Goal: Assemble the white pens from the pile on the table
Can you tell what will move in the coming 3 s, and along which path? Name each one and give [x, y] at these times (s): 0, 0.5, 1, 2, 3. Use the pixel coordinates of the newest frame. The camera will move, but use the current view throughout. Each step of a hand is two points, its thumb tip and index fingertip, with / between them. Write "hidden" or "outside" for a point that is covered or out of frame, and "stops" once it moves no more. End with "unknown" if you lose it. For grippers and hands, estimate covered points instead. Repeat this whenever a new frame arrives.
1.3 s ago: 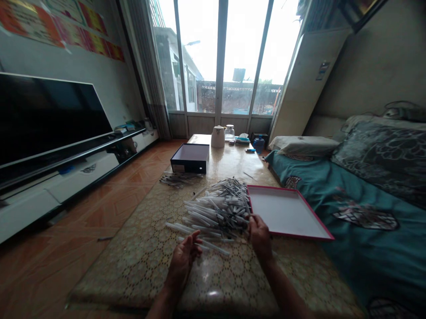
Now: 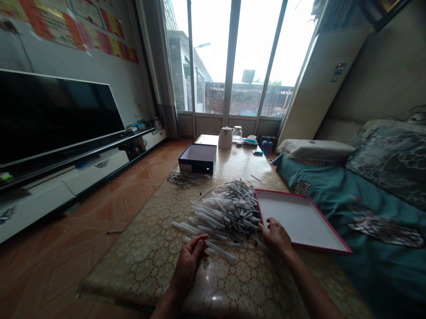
left hand: [205, 242]/[208, 236] [215, 213]/[209, 198] [216, 206]/[209, 191] [225, 193]/[222, 183] [232, 194]/[226, 193]
right hand: [261, 223]/[265, 221] [243, 202]/[254, 199] [239, 197]/[252, 195] [254, 180]/[255, 181] [241, 201]/[253, 203]

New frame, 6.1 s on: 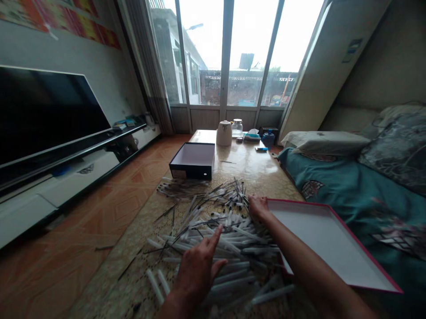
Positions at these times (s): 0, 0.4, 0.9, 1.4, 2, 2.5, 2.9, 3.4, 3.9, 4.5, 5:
pile of white pen parts: [216, 244] [217, 250] [212, 241] [207, 241] [217, 241] [216, 246] [216, 246] [214, 247] [217, 248] [223, 238] [223, 238]
right hand: [251, 204]/[249, 203] [266, 215]/[263, 211] [243, 201]/[247, 197] [220, 197]/[235, 192] [224, 206]/[237, 194] [229, 204]/[229, 199] [225, 207]/[218, 197] [204, 227]/[197, 222] [197, 237]/[191, 229] [234, 190]/[234, 184] [234, 186]/[232, 185]

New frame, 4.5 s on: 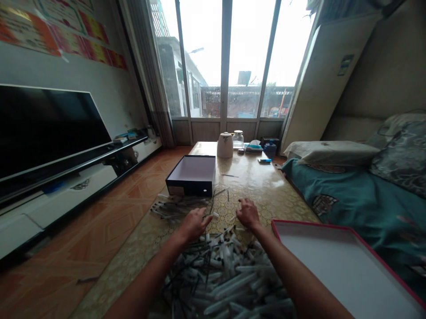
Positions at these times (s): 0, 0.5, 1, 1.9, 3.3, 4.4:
pile of white pen parts: [223, 275] [223, 275] [223, 275] [220, 290] [217, 314] [217, 314]
right hand: [239, 209]/[238, 202] [238, 204]/[236, 202] [230, 212]/[230, 202] outside [257, 312]/[252, 303] outside

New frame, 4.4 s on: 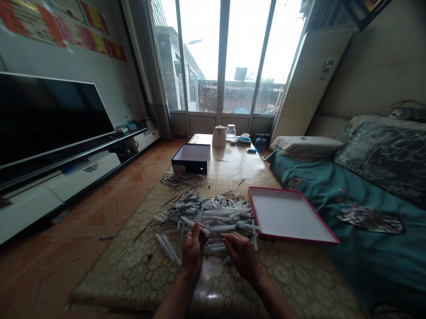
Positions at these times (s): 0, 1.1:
white pen barrel: [194, 225] [249, 226]
left hand: [200, 224]/[202, 229] [205, 244]/[205, 243]
right hand: [226, 240]/[219, 237] [244, 222]/[237, 224]

